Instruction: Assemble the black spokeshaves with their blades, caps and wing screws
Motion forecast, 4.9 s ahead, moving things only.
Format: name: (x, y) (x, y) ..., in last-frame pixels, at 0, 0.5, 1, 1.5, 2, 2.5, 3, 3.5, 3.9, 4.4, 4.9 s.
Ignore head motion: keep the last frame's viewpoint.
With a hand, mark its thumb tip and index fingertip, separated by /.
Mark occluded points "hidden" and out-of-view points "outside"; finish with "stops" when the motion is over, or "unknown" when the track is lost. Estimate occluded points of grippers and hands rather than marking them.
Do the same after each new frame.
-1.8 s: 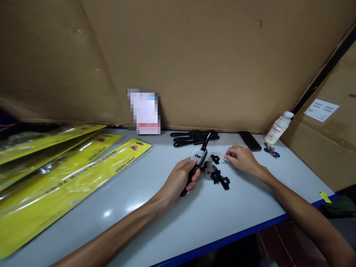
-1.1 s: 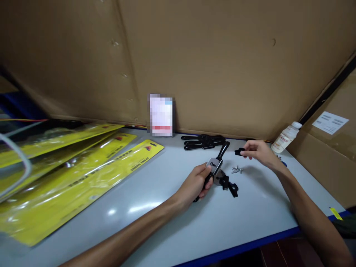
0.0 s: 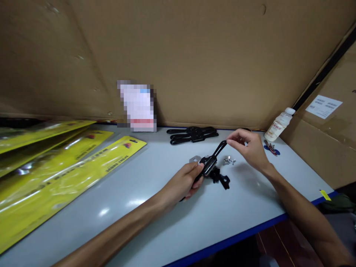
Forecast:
black spokeshave: (209, 166) (208, 167) (210, 168) (211, 173) (209, 173) (211, 174) (213, 174) (212, 173) (214, 174) (213, 176) (212, 170)
black spokeshave cap: (208, 163) (207, 164) (209, 165) (209, 170) (210, 170) (211, 171) (212, 172) (211, 171) (213, 172) (212, 174) (211, 168)
silver wing screw: hidden (227, 162) (230, 163) (208, 164) (205, 163) (205, 165) (208, 166) (208, 166) (211, 166) (208, 167) (210, 165)
left hand: (206, 164)/(199, 179) (206, 164)/(197, 182) (210, 166)/(201, 178) (211, 169)/(205, 180) (213, 168)/(204, 180) (213, 170)/(211, 175) (211, 171)/(217, 167) (208, 170)/(216, 167) (210, 173)/(217, 171) (212, 174)/(218, 171) (209, 171)/(214, 164)
right hand: (226, 142)/(227, 145) (229, 165)/(224, 167) (227, 164)/(223, 163) (209, 163)/(208, 166) (213, 165)/(212, 174) (208, 165)/(210, 172) (209, 164)/(210, 167) (210, 167)/(208, 166) (211, 161)/(214, 167) (208, 167)/(214, 172) (216, 158)/(213, 161)

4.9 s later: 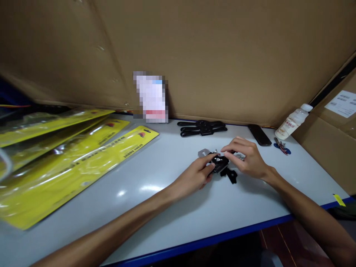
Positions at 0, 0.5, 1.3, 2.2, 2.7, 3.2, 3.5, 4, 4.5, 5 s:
black spokeshave: (220, 164) (221, 166) (222, 167) (221, 169) (222, 168) (221, 169) (223, 168) (222, 171) (221, 170) (218, 171)
black spokeshave cap: (219, 162) (220, 164) (221, 165) (220, 167) (221, 166) (220, 167) (222, 166) (220, 168) (220, 168) (217, 169)
silver wing screw: (219, 158) (218, 159) (218, 160) (216, 163) (219, 163) stops
left hand: (218, 164)/(223, 158) (220, 165)/(225, 163) (218, 165)/(225, 164) (219, 166)/(225, 166) (220, 167)/(226, 164) (221, 168)/(227, 166) (221, 168)/(226, 167) (219, 168)/(225, 166) (220, 169)/(227, 166) (221, 168)/(224, 172)
right hand: (226, 152)/(222, 155) (219, 156)/(221, 162) (219, 154)/(224, 165) (217, 161)/(222, 165) (220, 163)/(221, 164) (221, 165)/(219, 164) (219, 162)/(224, 170) (220, 164)/(224, 167) (222, 166)/(221, 166) (220, 160)/(226, 169)

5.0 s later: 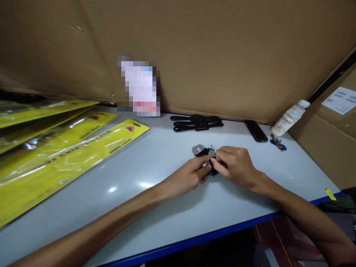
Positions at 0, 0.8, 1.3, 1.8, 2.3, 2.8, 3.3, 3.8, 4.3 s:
black spokeshave: (213, 168) (220, 166) (218, 169) (219, 182) (219, 186) (218, 170) (241, 131) (242, 132) (244, 132)
black spokeshave cap: (212, 165) (217, 164) (217, 167) (219, 178) (219, 182) (217, 167) (240, 130) hidden hidden
silver wing screw: (215, 161) (216, 162) (217, 165) (219, 175) (219, 179) (217, 165) (242, 130) hidden hidden
left hand: (216, 165)/(219, 169) (216, 166)/(218, 157) (217, 169)/(222, 169) (216, 180)/(212, 188) (219, 182)/(211, 189) (216, 171)/(223, 172) (187, 139)/(190, 131) (187, 138)/(190, 131) (197, 132)/(193, 129)
right hand: (215, 156)/(221, 166) (218, 151)/(226, 162) (219, 168)/(213, 166) (220, 184)/(215, 176) (219, 188)/(217, 180) (220, 154)/(224, 163) (247, 129)/(247, 139) (248, 134)/(248, 138) (239, 160)/(234, 154)

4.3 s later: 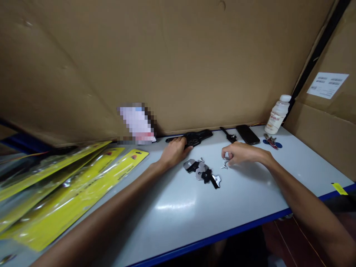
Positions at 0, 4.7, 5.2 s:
black spokeshave: (190, 137) (183, 137) (176, 149)
left hand: (191, 146)/(188, 145) (186, 139)/(183, 146) (181, 153)/(180, 157)
right hand: (230, 166)/(225, 161) (220, 231)/(213, 233) (232, 168)/(226, 161)

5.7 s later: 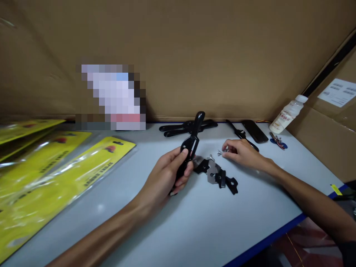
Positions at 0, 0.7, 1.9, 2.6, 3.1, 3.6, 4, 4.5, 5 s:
black spokeshave: (189, 148) (187, 148) (204, 162) (206, 165) (203, 164) (210, 171) (213, 176) (211, 176) (215, 181)
grey steel blade: (213, 177) (222, 173) (214, 167) (202, 162) (199, 162) (207, 169) (210, 175) (210, 177) (211, 179)
silver wing screw: hidden hidden hidden hidden (222, 152) (232, 161) (211, 167) (206, 170) (210, 174)
left hand: (194, 149)/(191, 158) (187, 147)/(191, 157) (212, 165)/(203, 177) (208, 166)/(201, 180) (201, 164)/(198, 178) (212, 169)/(202, 183) (218, 173)/(207, 187) (212, 173)/(210, 183) (213, 176)/(216, 185)
right hand: (223, 153)/(224, 152) (222, 182)/(221, 166) (214, 168)/(218, 169) (226, 150)/(225, 152) (227, 154)/(219, 150) (231, 163)/(233, 164) (214, 163)/(214, 169) (214, 173)/(212, 182) (213, 171)/(213, 178)

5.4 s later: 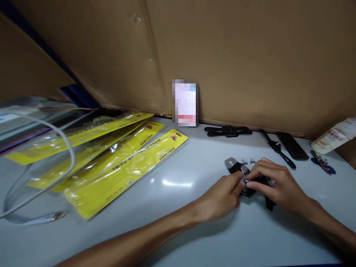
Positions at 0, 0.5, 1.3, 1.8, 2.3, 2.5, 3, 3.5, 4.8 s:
left hand: (248, 182)/(247, 192) (247, 183)/(248, 193) (249, 186)/(252, 196) (249, 187)/(249, 198) (248, 188)/(250, 198) (250, 188)/(248, 199) (248, 188)/(251, 192) (248, 184)/(252, 184) (250, 186)/(252, 196)
right hand: (246, 181)/(249, 183) (250, 180)/(245, 183) (249, 180)/(247, 184) (247, 181)/(253, 190) (253, 181)/(246, 184) (252, 182)/(255, 192) (254, 178)/(249, 182) (252, 184)/(246, 188) (251, 185)/(252, 195)

